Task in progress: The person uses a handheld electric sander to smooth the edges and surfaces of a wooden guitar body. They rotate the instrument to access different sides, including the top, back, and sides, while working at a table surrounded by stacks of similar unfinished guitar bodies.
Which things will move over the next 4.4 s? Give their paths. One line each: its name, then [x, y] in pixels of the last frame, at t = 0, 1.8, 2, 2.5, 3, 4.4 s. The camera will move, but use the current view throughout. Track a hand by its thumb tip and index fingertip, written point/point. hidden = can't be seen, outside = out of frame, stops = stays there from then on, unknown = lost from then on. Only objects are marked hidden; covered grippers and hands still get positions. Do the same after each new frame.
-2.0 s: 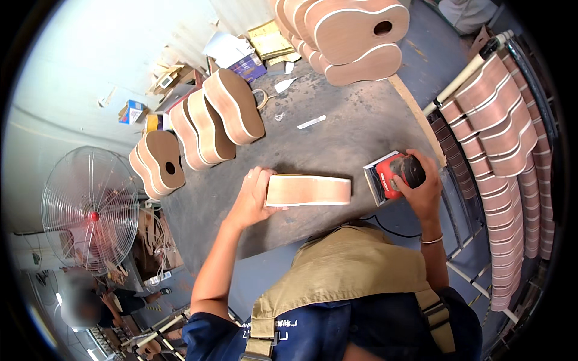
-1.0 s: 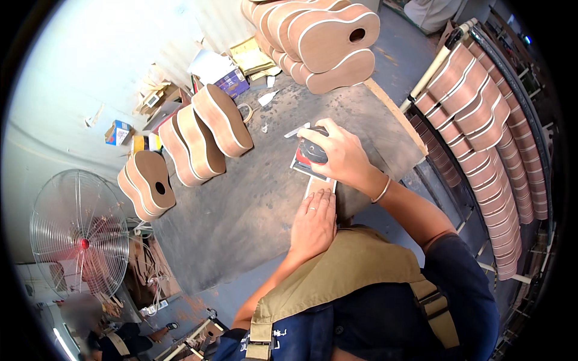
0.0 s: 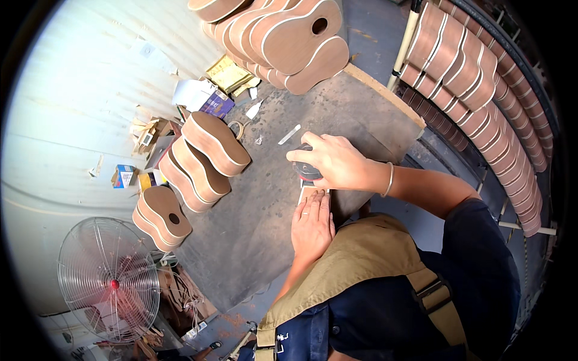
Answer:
red and black electric palm sander: [309, 166] [279, 155] [279, 152] [289, 160] [308, 157] [312, 134]
small wooden guitar body: [315, 195] [316, 188] [316, 186] [315, 190] [320, 193] [320, 183]
left hand: [329, 214]/[324, 194] [330, 206]/[327, 196] [330, 205]/[327, 195] [331, 205]/[328, 195] [341, 202]/[337, 191] [335, 206]/[332, 197]
right hand: [314, 181]/[292, 158] [284, 159]/[261, 137] [285, 160]/[261, 138] [298, 169]/[271, 149] [319, 163]/[294, 144] [310, 146]/[295, 126]

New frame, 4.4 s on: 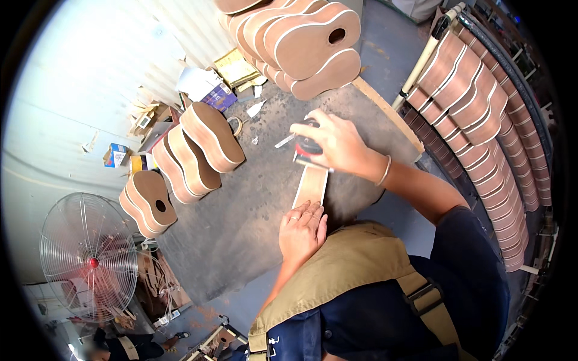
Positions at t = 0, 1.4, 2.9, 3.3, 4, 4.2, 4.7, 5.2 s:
red and black electric palm sander: [310, 145] [296, 158] [309, 166] [339, 154] [353, 178] [333, 198] [305, 225] [349, 199]
small wooden guitar body: [311, 194] [311, 186] [311, 189] [310, 187] [308, 210] [296, 223] [267, 239] [246, 262]
left hand: [322, 219]/[320, 209] [313, 224]/[317, 215] [315, 226]/[316, 216] [317, 218]/[314, 197] [326, 216]/[313, 191] [318, 225]/[304, 200] [307, 229]/[294, 208] [247, 276]/[223, 255]
right hand: [307, 156]/[294, 135] [290, 155]/[275, 132] [308, 162]/[295, 139] [334, 150]/[323, 126] [362, 185]/[339, 148] [344, 204]/[312, 175] [313, 230]/[280, 207] [358, 198]/[344, 175]

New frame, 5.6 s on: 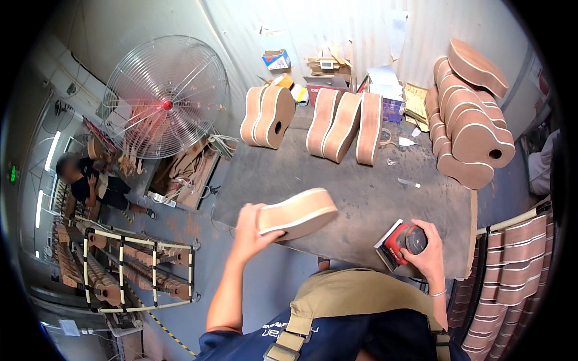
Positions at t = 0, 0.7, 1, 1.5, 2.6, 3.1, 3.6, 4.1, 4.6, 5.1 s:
red and black electric palm sander: [401, 244] [391, 266] [389, 274] [398, 242] [385, 239] [380, 227] [375, 228] [378, 229] stops
small wooden guitar body: [297, 215] [290, 114] [289, 116] stops
left hand: [281, 232]/[265, 207] [292, 128]/[270, 127] [292, 135]/[269, 133] [314, 210]/[298, 193] [334, 241]/[333, 226] [340, 244]/[340, 229] [364, 230]/[353, 220] [373, 228]/[360, 218] [379, 228]/[364, 214] [379, 231]/[367, 219]
right hand: [406, 250]/[414, 224] [394, 273]/[410, 258] [390, 281]/[409, 268] [409, 245]/[424, 238] [389, 239]/[401, 225] [380, 230]/[395, 212] [374, 235]/[386, 219] [375, 244]/[387, 229] [378, 248]/[392, 234] [375, 256]/[386, 236]

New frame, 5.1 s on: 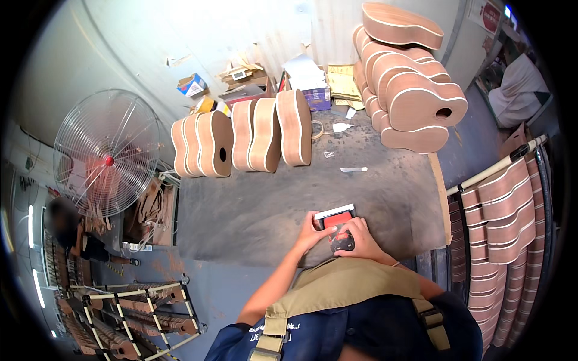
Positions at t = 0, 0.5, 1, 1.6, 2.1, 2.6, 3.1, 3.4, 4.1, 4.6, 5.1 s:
red and black electric palm sander: [338, 227] [346, 222] [349, 221] [349, 223] [351, 223] [350, 231] [328, 225] stops
worn sandpaper sheet: hidden hidden hidden hidden [352, 205] [316, 223] [327, 200] [327, 200] [328, 204] [346, 67] hidden
left hand: [335, 227]/[321, 217] [341, 225]/[324, 215] [342, 227]/[328, 227] [342, 223]/[328, 225] [349, 206]/[340, 213] [306, 194]/[322, 208] [322, 228]/[313, 208] [323, 230]/[312, 224] [304, 217]/[297, 221] [293, 220]/[282, 217] [294, 220]/[283, 218]
right hand: [336, 254]/[341, 233] [356, 220]/[363, 217] [354, 219]/[362, 222] [353, 217]/[362, 220] [339, 240]/[364, 223] [365, 224]/[366, 216] [342, 233]/[338, 242] [338, 229]/[348, 216] [342, 207]/[347, 211] [349, 83]/[351, 79] [313, 71]/[315, 69]

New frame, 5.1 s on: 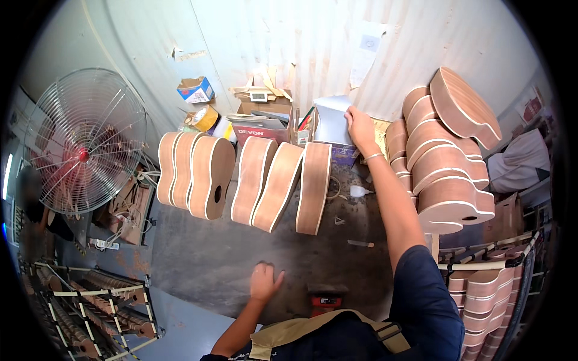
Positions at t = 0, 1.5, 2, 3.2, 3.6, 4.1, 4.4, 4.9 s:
clean white sandpaper sheet: [333, 119] [327, 267] [325, 259] [326, 269] [332, 275] [322, 277] [320, 286] [319, 291]
left hand: [283, 273]/[272, 269] [310, 276]/[299, 276] [306, 273]/[299, 274] [300, 279]/[326, 273] [321, 283]/[322, 261] [312, 280]/[315, 281] [312, 286]/[315, 281] [306, 292]/[310, 287]
right hand: [345, 115]/[347, 113] [338, 277]/[346, 275] [337, 274]/[342, 273] [335, 301]/[322, 307] [329, 294]/[319, 289] [317, 318]/[337, 307] [324, 294]/[325, 284] [322, 293]/[322, 289]

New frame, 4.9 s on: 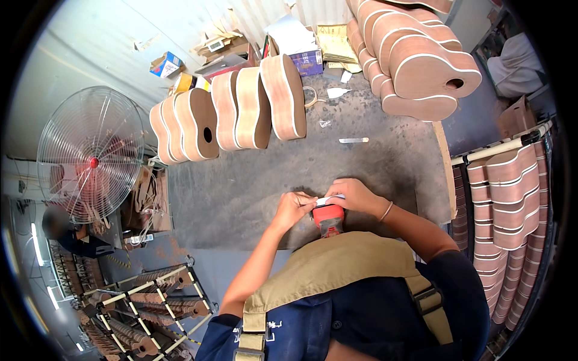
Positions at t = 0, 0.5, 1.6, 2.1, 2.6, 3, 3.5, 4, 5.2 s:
red and black electric palm sander: [329, 218] [329, 218] [328, 215] [329, 217] [329, 213] [332, 213] [325, 198] [328, 199] [325, 167]
small wooden guitar body: [225, 111] [225, 111] [225, 111] [225, 111] [225, 111] [225, 111] [227, 106] [207, 144] [348, 205]
clean white sandpaper sheet: [327, 200] [321, 202] [324, 200] [326, 200] [325, 196] [326, 195] [322, 183] [323, 185] hidden
left hand: [314, 204]/[317, 199] [308, 207]/[319, 200] [313, 217]/[315, 198] [312, 212]/[313, 198] [312, 223]/[295, 188] [323, 218]/[306, 189] [251, 130]/[223, 121] [213, 153]/[184, 154] [320, 218]/[319, 214]
right hand: [329, 201]/[329, 198] [330, 203]/[333, 201] [333, 199]/[330, 194] [338, 205]/[331, 194] [352, 209]/[352, 190] [323, 242]/[349, 207] [321, 212]/[335, 196] [326, 212]/[338, 199] [327, 157]/[333, 137]

